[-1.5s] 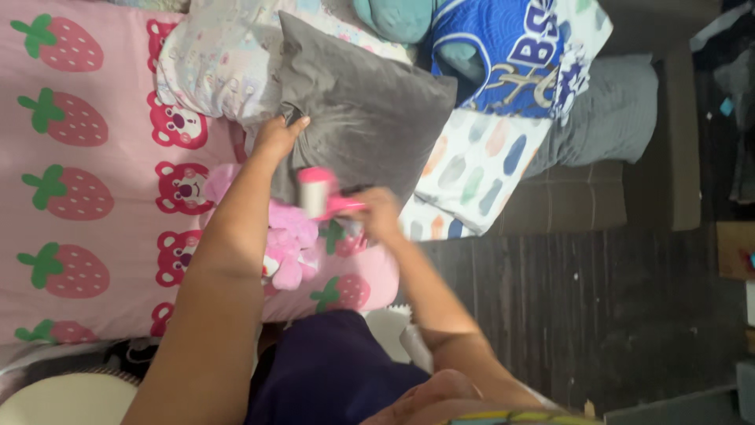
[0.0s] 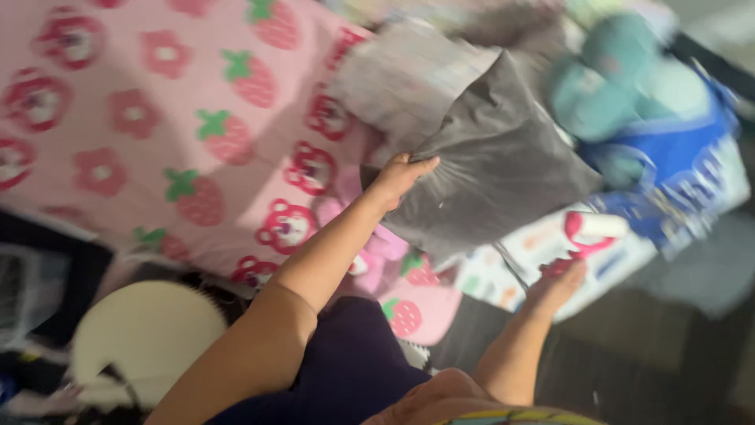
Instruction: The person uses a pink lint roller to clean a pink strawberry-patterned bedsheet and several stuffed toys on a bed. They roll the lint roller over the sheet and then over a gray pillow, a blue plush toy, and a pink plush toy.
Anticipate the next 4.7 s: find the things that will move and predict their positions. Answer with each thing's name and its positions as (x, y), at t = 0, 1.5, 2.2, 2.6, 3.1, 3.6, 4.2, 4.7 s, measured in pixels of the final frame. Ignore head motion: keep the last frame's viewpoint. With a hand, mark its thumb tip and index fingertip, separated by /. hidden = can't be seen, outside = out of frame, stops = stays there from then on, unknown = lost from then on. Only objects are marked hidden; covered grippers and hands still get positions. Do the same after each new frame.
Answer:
pink lint roller: (589, 233) (554, 170) (753, 110) outside outside (629, 253) (688, 182) (619, 194)
dark gray square pillow: (490, 165) (296, 180) stops
blue plush toy in basketball jersey: (649, 118) (649, 118) (698, 167) (668, 267) (551, 198) (518, 199) (514, 209) (498, 210)
left hand: (432, 160)/(433, 160) (355, 142)/(350, 136) (500, 190)/(504, 159) (643, 290)/(714, 234) (585, 208)/(578, 178) (531, 196)/(519, 174) (524, 210)/(515, 183) (499, 203)/(496, 172)
right hand: (583, 262)/(572, 254) (548, 182)/(574, 188) (740, 144)/(745, 140) outside outside (666, 262)/(669, 264) (723, 178)/(728, 184) (658, 198)/(649, 213)

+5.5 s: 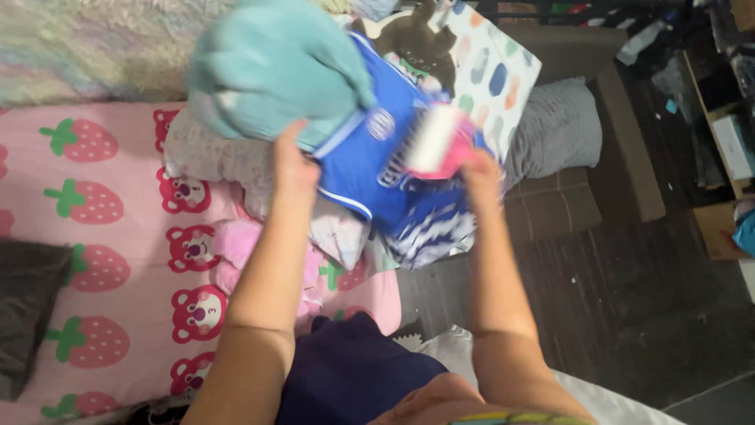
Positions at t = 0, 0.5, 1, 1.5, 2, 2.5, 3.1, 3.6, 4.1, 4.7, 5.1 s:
pink lint roller: (440, 144) (464, 183) (334, 135) (491, 163) (395, 148) (601, 188) (407, 149) (423, 191) (424, 179) (347, 160) (337, 173)
blue plush toy in basketball jersey: (342, 124) (306, 121) (309, 135) (308, 147) (311, 157) (345, 99) (358, 178) (362, 174) (366, 153) (344, 176) (355, 177)
left hand: (303, 124)/(300, 115) (253, 137)/(243, 131) (259, 155)/(251, 142) (250, 158)/(250, 147) (257, 166)/(259, 160) (280, 75)/(283, 59) (312, 160)/(304, 141) (322, 138)/(315, 135) (319, 113)/(312, 121) (307, 157)/(301, 138) (323, 176)/(330, 167)
right hand: (461, 161)/(462, 156) (470, 190)/(478, 195) (373, 146)/(384, 133) (489, 177)/(485, 171) (403, 171)/(404, 169) (529, 166)/(522, 153) (395, 172)/(412, 166) (409, 210)/(418, 204) (400, 204)/(411, 190) (352, 184)/(356, 178) (370, 178)/(381, 168)

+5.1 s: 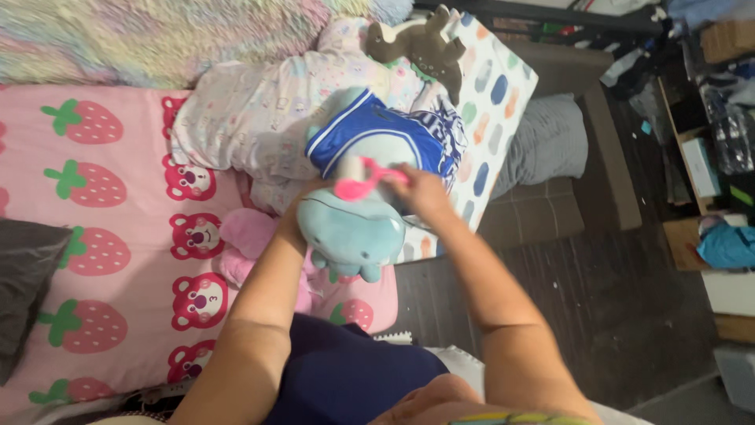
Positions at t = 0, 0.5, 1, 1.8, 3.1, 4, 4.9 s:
pink lint roller: (359, 177) (353, 161) (378, 138) (419, 212) (421, 155) (491, 208) (359, 209)
blue plush toy in basketball jersey: (368, 183) (371, 187) (365, 179) (365, 167) (370, 139) (426, 130) (352, 199)
left hand: (341, 181)/(346, 174) (344, 180)/(351, 160) (333, 175)/(341, 166) (324, 154)/(326, 154) (335, 129)/(340, 125) (387, 131)/(373, 125) (313, 195)/(320, 181)
right hand: (390, 181)/(398, 173) (389, 179)/(400, 166) (410, 163)/(423, 160) (435, 222)/(449, 219) (435, 195)/(432, 192) (483, 230)/(495, 224) (394, 210)/(393, 195)

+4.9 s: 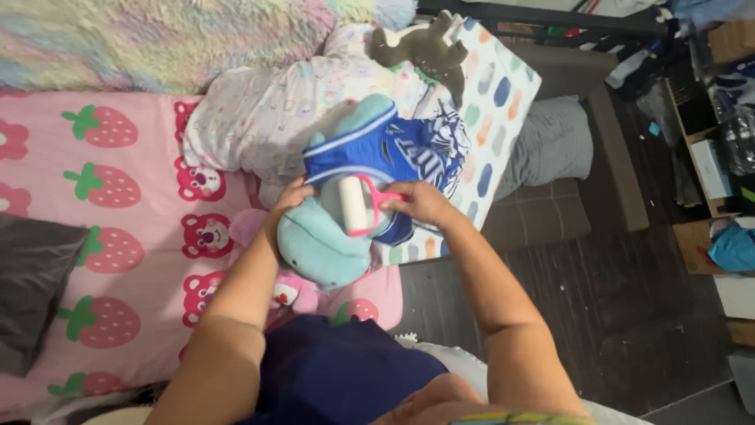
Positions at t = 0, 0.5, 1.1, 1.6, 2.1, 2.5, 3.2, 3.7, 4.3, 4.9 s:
pink lint roller: (360, 204) (357, 186) (379, 216) (286, 183) (110, 165) (145, 155) (217, 179) (286, 202) (319, 173) (333, 144)
blue plush toy in basketball jersey: (354, 195) (339, 227) (300, 249) outside outside outside outside stops
left hand: (316, 190)/(323, 177) (299, 203)/(305, 192) (281, 209)/(289, 199) outside outside outside (129, 269)/(121, 247) (220, 214)/(225, 199) (313, 208)/(301, 187) (301, 165)/(306, 160)
right hand: (394, 205)/(394, 191) (390, 181)/(389, 176) (400, 214)/(400, 211) (309, 186)/(308, 186) (132, 166)/(139, 171) (159, 159)/(165, 166) (232, 186)/(234, 189) (296, 222)/(295, 220) (325, 200)/(317, 203) (351, 156)/(348, 163)

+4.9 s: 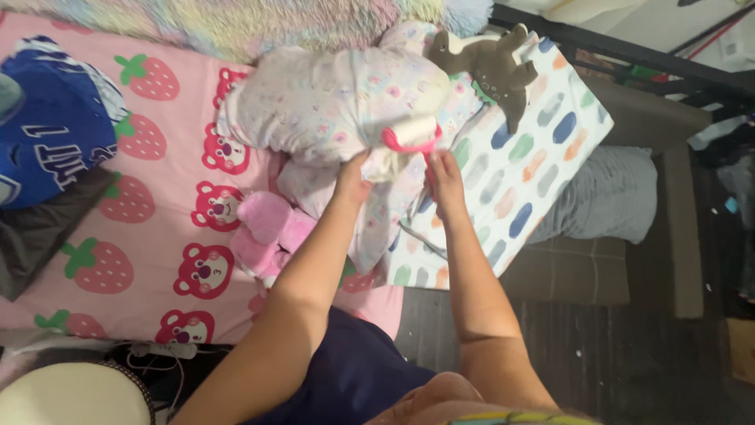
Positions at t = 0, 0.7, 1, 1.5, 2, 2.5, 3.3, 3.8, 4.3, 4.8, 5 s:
pink lint roller: (413, 136) (415, 177) (464, 184) (439, 130) (459, 140) (611, 171) (552, 200) (378, 122) (571, 144) (592, 172) (546, 153)
pastel patchwork pillow: (342, 106) (338, 147) (348, 141) (328, 135) (329, 135) (426, 145) (450, 170) (459, 182) (444, 186) (439, 181) (439, 180)
left hand: (366, 151)/(371, 146) (356, 217)/(351, 211) (221, 152)/(193, 150) (218, 149)/(196, 151) (215, 146)/(217, 139) (330, 206)/(329, 194) (369, 176)/(342, 158) (362, 149)/(335, 149) (350, 158)/(334, 155) (346, 157)/(332, 153) (336, 165)/(331, 167)
right hand: (430, 153)/(424, 161) (430, 189)/(435, 184) (479, 191)/(480, 195) (428, 149)/(433, 145) (452, 163)/(455, 157) (598, 188)/(610, 187) (558, 201)/(562, 200) (404, 122)/(407, 115) (583, 155)/(582, 156) (600, 164)/(606, 171) (563, 169)/(559, 171)

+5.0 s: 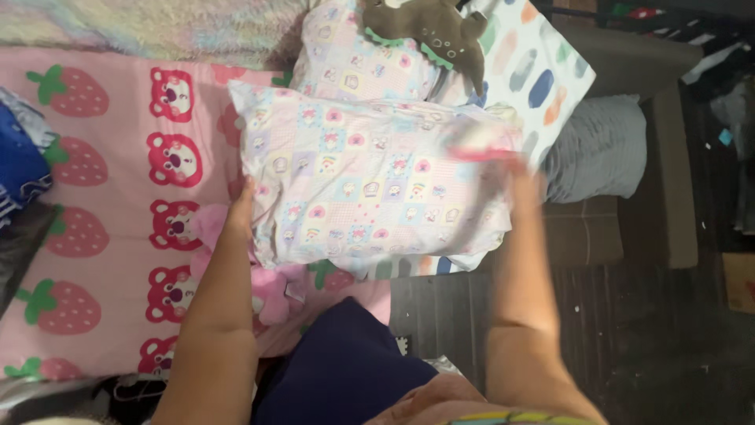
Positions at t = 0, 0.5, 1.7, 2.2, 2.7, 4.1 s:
pink lint roller: (479, 144) (453, 215) (513, 126) (635, 154) (535, 200) (467, 137)
pastel patchwork pillow: (377, 179) (380, 174) (370, 159) (402, 130) (393, 182) (384, 182)
left hand: (254, 178)/(254, 179) (263, 191)/(257, 188) (256, 104)/(237, 103) (251, 114)/(247, 96) (292, 186)/(279, 172) (268, 190)/(264, 184)
right hand: (498, 162)/(495, 164) (459, 229)/(460, 222) (503, 145)/(502, 151) (577, 157)/(578, 156) (519, 209)/(516, 207) (475, 137)/(488, 140)

